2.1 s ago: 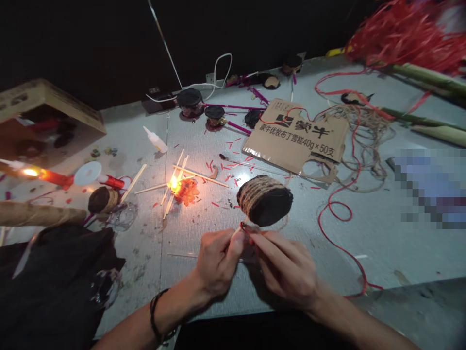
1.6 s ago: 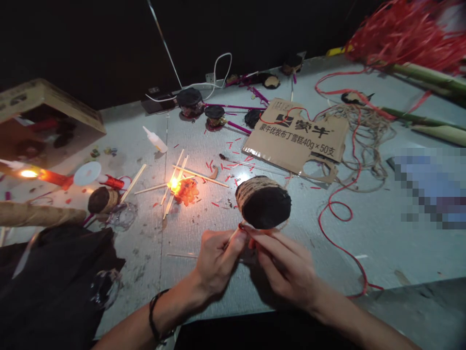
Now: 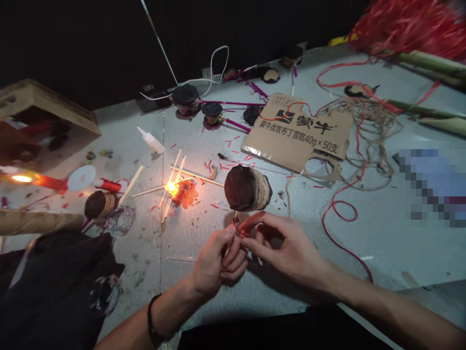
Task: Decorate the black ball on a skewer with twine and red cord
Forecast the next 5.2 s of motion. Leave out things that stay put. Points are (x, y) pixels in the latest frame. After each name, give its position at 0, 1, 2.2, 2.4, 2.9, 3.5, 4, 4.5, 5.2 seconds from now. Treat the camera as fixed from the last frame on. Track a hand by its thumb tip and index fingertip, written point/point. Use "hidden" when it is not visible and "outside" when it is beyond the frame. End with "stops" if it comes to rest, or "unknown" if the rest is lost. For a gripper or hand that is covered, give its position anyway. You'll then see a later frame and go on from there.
twine-wrapped black ball on a skewer: (246, 190) (247, 197) (247, 197) (249, 194) (245, 191) (241, 192) (243, 192) (252, 199) (253, 205)
left hand: (232, 225)/(222, 265) (230, 229)/(224, 268) (238, 232)/(238, 267) (241, 230)/(240, 262) (237, 226)/(241, 237) (240, 230)/(241, 255) (247, 240)/(244, 259) (243, 239)/(250, 273) (240, 248)/(251, 292)
right hand: (236, 241)/(239, 236) (244, 250)/(235, 232) (247, 244)/(236, 232) (247, 242)/(236, 227) (246, 240)/(236, 223) (247, 237)/(238, 235) (246, 236)/(244, 239) (246, 232)/(246, 233) (246, 242)/(242, 237)

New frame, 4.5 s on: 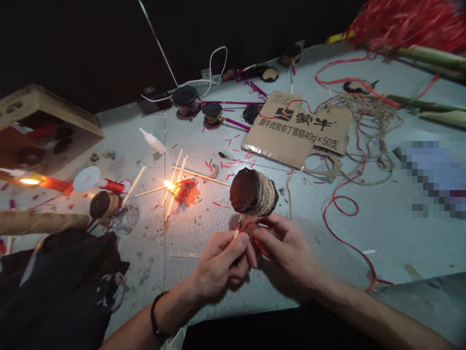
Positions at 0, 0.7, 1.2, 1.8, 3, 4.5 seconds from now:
left hand: (244, 234)/(251, 267) (242, 242)/(253, 285) (246, 245)/(258, 275) (239, 238)/(256, 270) (238, 237)/(230, 271) (236, 234)/(228, 275)
right hand: (247, 227)/(247, 229) (247, 236)/(244, 232) (249, 237)/(244, 234) (249, 234)/(245, 233) (244, 232)/(244, 237) (241, 238)/(240, 233)

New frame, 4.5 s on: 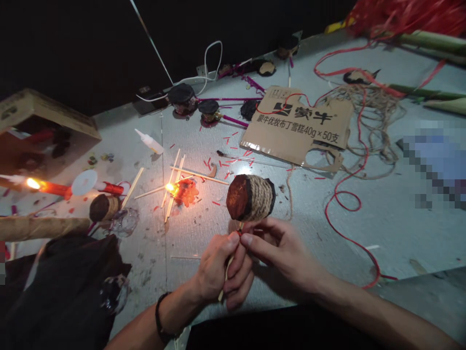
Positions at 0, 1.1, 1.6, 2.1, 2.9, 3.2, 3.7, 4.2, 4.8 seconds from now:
twine-wrapped black ball on a skewer: (250, 198) (255, 198) (240, 189) (243, 191) (246, 193) (248, 194) (253, 197) (253, 197) (267, 207)
red cord: (336, 231) (337, 232) (336, 232) (337, 239) (332, 290) (331, 291) (331, 291) (333, 293) (327, 297)
clear glue stick with a burnt tip: (253, 160) (253, 160) (253, 160) (253, 160) (248, 152) (251, 134) (300, 108) (325, 75) (225, 159)
left hand: (236, 235)/(229, 276) (240, 244)/(231, 272) (239, 231)/(237, 255) (246, 238)/(235, 263) (238, 235)/(240, 254) (239, 238)/(241, 255) (240, 242)/(243, 259) (241, 243)/(243, 260) (245, 256)/(246, 270)
right hand: (241, 238)/(240, 233) (245, 234)/(247, 236) (258, 278)/(241, 265) unknown

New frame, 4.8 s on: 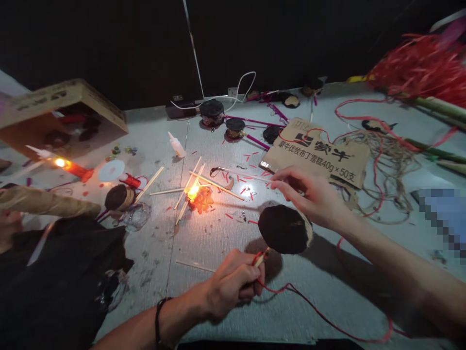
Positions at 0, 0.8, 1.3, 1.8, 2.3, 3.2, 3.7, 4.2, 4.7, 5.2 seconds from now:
clear glue stick with a burnt tip: (249, 175) (221, 191) (221, 191) (220, 191) (220, 190) (219, 191) (220, 191) (220, 191) (220, 191) (216, 195)
right hand: (272, 184)/(270, 184) (244, 196)/(245, 200) (239, 198)/(242, 201) unknown

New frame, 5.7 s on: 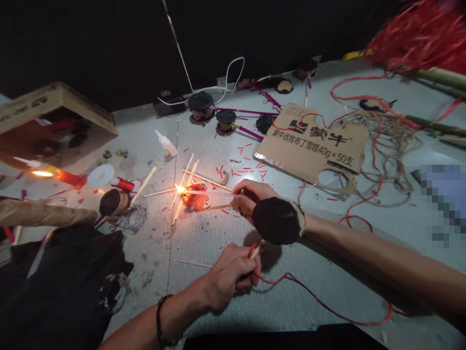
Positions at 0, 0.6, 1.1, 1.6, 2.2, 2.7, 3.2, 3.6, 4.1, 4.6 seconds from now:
twine-wrapped black ball on a skewer: (277, 222) (277, 222) (277, 222) (267, 217) (289, 234) (321, 242) (283, 211) (290, 219) (255, 194) (268, 203)
red cord: (344, 319) (345, 319) (345, 318) (346, 319) (346, 318) (347, 319) (350, 311) (348, 311) (347, 294) (344, 293)
clear glue stick with a burnt tip: (209, 193) (210, 192) (214, 189) (214, 188) (214, 188) (213, 189) (234, 170) (254, 161) (273, 161) (256, 187)
left hand: (256, 264)/(251, 282) (256, 264)/(252, 283) (255, 265)/(252, 283) (249, 269)/(252, 283) (245, 269)/(259, 253) (252, 266)/(269, 244) (245, 244)/(254, 256) (252, 253)/(257, 266) (243, 228)/(249, 235) (243, 236)/(244, 254)
right hand: (231, 197)/(236, 201) (232, 196)/(235, 200) (234, 195)/(236, 197) (235, 196)/(235, 195) (235, 194)/(235, 196) (235, 195)/(235, 196) (254, 181)/(256, 186) (276, 168)/(272, 177) (308, 171)/(295, 178) (291, 194)/(280, 197)

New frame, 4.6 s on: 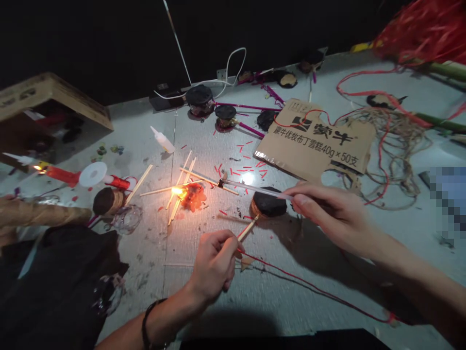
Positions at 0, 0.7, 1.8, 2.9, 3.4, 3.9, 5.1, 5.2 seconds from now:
twine-wrapped black ball on a skewer: (268, 205) (256, 194) (258, 194) (261, 198) (296, 225) (290, 221) stops
red cord: (346, 303) (334, 288) (336, 292) (340, 299) (345, 311) (325, 293) (330, 294) (330, 294)
clear glue stick with a burnt tip: (255, 189) (278, 195) (283, 206) (284, 190) (241, 170) (203, 168) (213, 179) (213, 179)
left hand: (241, 239)/(241, 257) (232, 227)/(240, 246) (233, 227)/(240, 248) (238, 232)/(243, 250) (251, 255)/(251, 273) stops
right hand: (293, 197)/(281, 200) (313, 192)/(305, 198) (318, 198)/(311, 206) (323, 187)/(314, 195) (277, 167)/(273, 182) (233, 164)/(236, 181) (239, 172)/(240, 189) (238, 173)/(240, 190)

